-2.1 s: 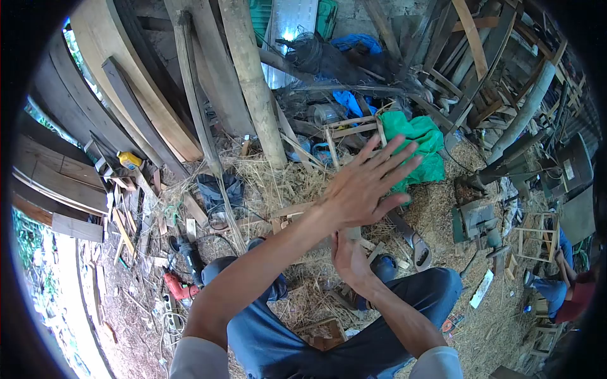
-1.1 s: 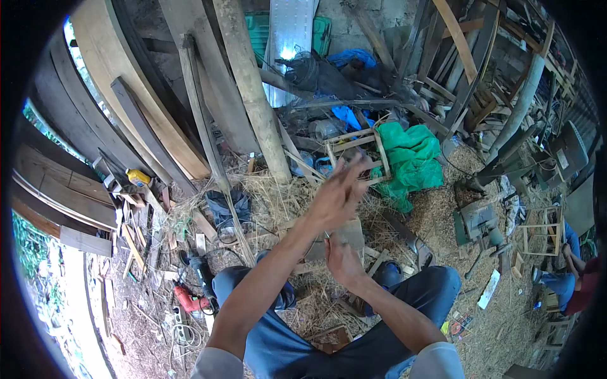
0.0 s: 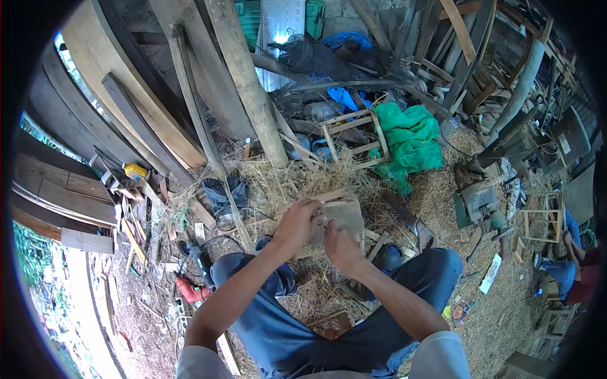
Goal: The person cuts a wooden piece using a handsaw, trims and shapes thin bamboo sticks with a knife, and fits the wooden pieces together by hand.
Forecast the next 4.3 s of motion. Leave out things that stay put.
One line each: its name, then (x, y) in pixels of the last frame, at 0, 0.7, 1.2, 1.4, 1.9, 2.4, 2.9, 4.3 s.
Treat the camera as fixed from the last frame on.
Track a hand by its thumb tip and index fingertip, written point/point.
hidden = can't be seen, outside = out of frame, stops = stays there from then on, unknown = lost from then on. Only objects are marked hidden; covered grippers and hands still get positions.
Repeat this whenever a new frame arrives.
knife with dark handle: hidden hidden hidden (320, 241) (349, 206) (319, 208) (327, 220) (347, 262)
thin bamboo stick: hidden hidden hidden hidden (304, 218) (310, 217) (314, 213) (299, 309)
left hand: (323, 215)/(321, 206) (320, 217)/(321, 213) (321, 216)/(320, 214) (320, 215)/(320, 212) (283, 189)/(283, 187) (293, 191)/(295, 187) (282, 189)/(282, 175) (286, 344)/(297, 332)
right hand: (329, 233)/(336, 231) (331, 236)/(335, 233) (328, 242)/(329, 236) (333, 254)/(333, 254) (352, 224)/(356, 220) (315, 225)/(317, 223) (328, 224)/(338, 223) (293, 314)/(302, 301)

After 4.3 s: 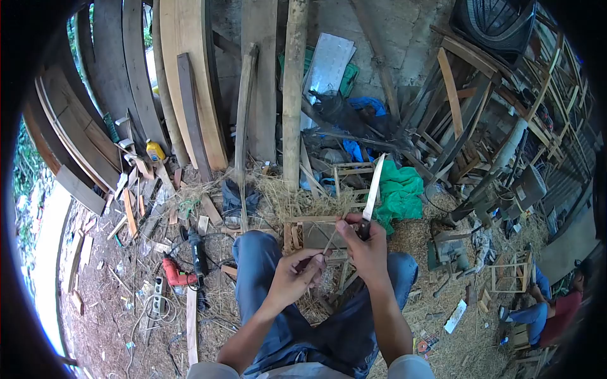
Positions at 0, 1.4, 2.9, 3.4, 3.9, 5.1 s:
knife with dark handle: (373, 194) (386, 186) (313, 266) (375, 207) (315, 256) (376, 213)
left hand: (321, 259)/(328, 254) (321, 275)/(329, 267) (323, 269)/(328, 257) (322, 279)/(329, 267) (329, 263)/(334, 263) (322, 281)/(330, 269)
right hand: (339, 225)/(340, 225) (396, 199)/(398, 205) (337, 256)/(340, 256) (386, 215)/(387, 218) (342, 244)/(345, 246) (386, 218)/(390, 222)

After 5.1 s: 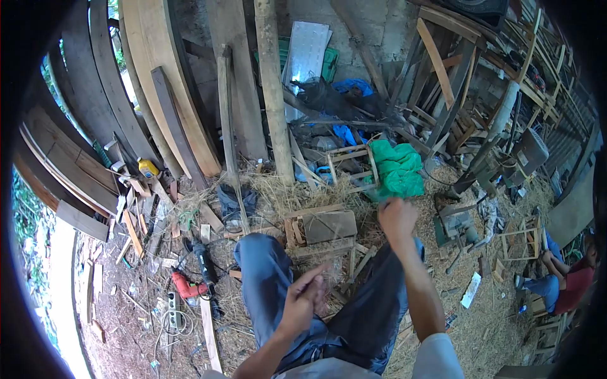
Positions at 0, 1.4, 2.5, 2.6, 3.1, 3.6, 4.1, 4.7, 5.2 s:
knife with dark handle: (373, 198) (375, 202) (320, 266) (321, 268) (371, 195) (322, 253) (342, 227) (378, 201) (369, 190)
thin bamboo stick: (332, 246) (339, 239) (339, 238) (340, 239) (337, 243) (333, 235) (321, 234) (325, 219) (346, 212)
left hand: (323, 280)/(329, 266) (328, 271)/(338, 252) (330, 267)/(334, 244) (330, 268)/(335, 246) (325, 281)/(330, 257) (327, 269)/(331, 249) (318, 253)/(322, 241) (322, 231)/(325, 228) (345, 215)/(345, 215)
right hand: (385, 203)/(389, 206) (347, 223)/(346, 227) (344, 251)/(347, 252) (344, 249)/(348, 251) (380, 202)/(384, 202) (351, 236)/(352, 239) (357, 224)/(360, 223) (385, 214)/(391, 217) (357, 208)/(355, 209)

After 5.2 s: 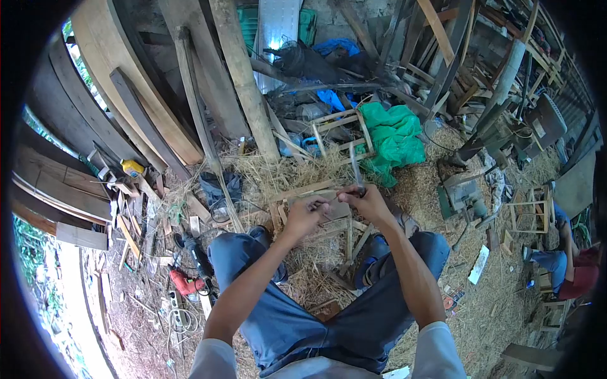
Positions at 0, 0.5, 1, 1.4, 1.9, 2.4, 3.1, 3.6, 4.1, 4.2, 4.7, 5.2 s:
knife with dark handle: (356, 171) (352, 192) (340, 217) (352, 187) (358, 182) (409, 196) (366, 235) (393, 212) (398, 196) (398, 194) (387, 212) (382, 220)
thin bamboo stick: (328, 200) (328, 211) (328, 218) (336, 211) (338, 177) (353, 201) hidden hidden hidden hidden hidden hidden
long grey wooden slat: (360, 243) (360, 243) (360, 243) (360, 243) (360, 243) (360, 243) (366, 234) (385, 210) (395, 210) (394, 208) (383, 212) (368, 232)
yellowish bamboo strip: (349, 239) (349, 239) (349, 239) (349, 239) (349, 239) (349, 239) (350, 226) (367, 223) (370, 214) (371, 212) (374, 202) (374, 202)
left hand: (327, 204)/(329, 203) (322, 202)/(324, 201) (323, 216)/(322, 216) (330, 208)/(331, 209) (327, 158)/(327, 155) (354, 188)/(355, 187) (356, 241)/(350, 242) (371, 229)/(367, 231) (371, 204)/(369, 208) (373, 204)/(371, 208) (372, 207)/(368, 208) (368, 217)/(368, 215)
right hand: (341, 196)/(340, 196) (348, 199)/(354, 203) (338, 221)/(344, 223) (346, 207)/(345, 208) (352, 207)/(352, 204) (398, 207)/(396, 209) (360, 242)/(364, 244) (385, 214)/(386, 218) (392, 200)/(391, 205) (391, 199)/(391, 204) (379, 213)/(381, 215) (377, 220)/(378, 223)

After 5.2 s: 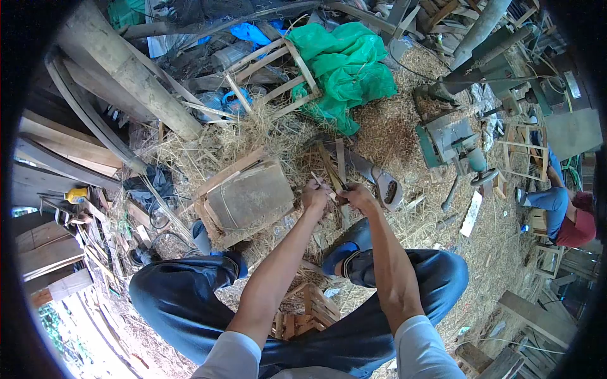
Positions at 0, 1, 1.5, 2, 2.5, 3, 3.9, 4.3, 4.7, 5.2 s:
knife with dark handle: (343, 189) (290, 173) (293, 169) (296, 165) (299, 161) (292, 163) (292, 160) (251, 169) (231, 199) (169, 181)
flat grey wooden board: (249, 195) (250, 194) (297, 198) (296, 195) (267, 194) (263, 193) (265, 191) (259, 195) stops
short pale bamboo piece: hidden hidden (214, 190) (227, 178) (194, 203) (209, 202) (201, 204) (202, 198) (206, 201) (179, 176)
left hand: (324, 184)/(324, 181) (224, 208)/(216, 210) (261, 214)/(256, 210) (221, 195)/(217, 181) (191, 207)/(195, 208) (215, 218)/(198, 211) (200, 215)/(201, 211) (191, 205)/(196, 202) (195, 212)/(198, 210) (166, 197)/(174, 194)
right hand: (336, 191)/(339, 193) (280, 185)/(299, 188) (332, 185)/(337, 187) (322, 189)/(322, 191) (285, 187)/(296, 183) (282, 189)/(292, 183) (286, 186)/(296, 182) (259, 185)/(262, 176) (251, 202)/(246, 194) (178, 210)/(191, 200)

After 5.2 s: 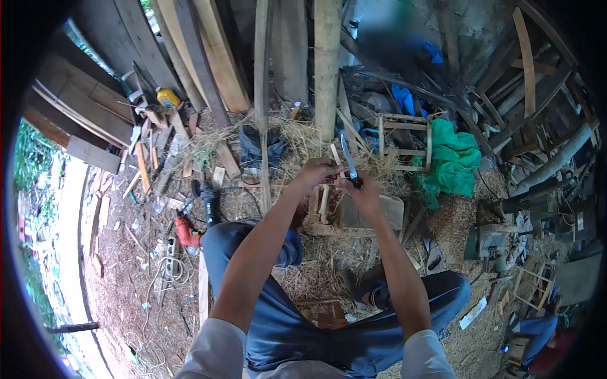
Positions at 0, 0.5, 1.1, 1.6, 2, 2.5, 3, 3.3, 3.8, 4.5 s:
knife with dark handle: (348, 159) (342, 181) (304, 200) (291, 209) (293, 230) (286, 220) (277, 207) (298, 206) (334, 203) (383, 198)
short pale bamboo piece: (337, 160) (338, 175) (323, 199) (323, 199) (323, 199) (323, 199) (323, 199) hidden hidden hidden
small pale wood piece: hidden (286, 215) (286, 215) (277, 224) (264, 213) (264, 208) (266, 203) (287, 197) (318, 195) (336, 197)
left hand: (340, 167)/(338, 169) (305, 159)/(307, 156) (274, 209)/(278, 206) (271, 202)/(269, 197) (264, 214)/(262, 209) (263, 213)/(262, 206) (270, 202)/(267, 200) (291, 195)/(287, 190) (323, 190)/(316, 186) (356, 216)/(336, 191)
right hand: (343, 181)/(349, 182) (337, 196)/(347, 204) (307, 216)/(311, 215) (287, 219)/(291, 215) (289, 236)/(295, 228) (285, 222)/(299, 211) (287, 217)/(294, 209) (326, 200)/(335, 195) (381, 195)/(382, 195) (393, 210)/(396, 208)

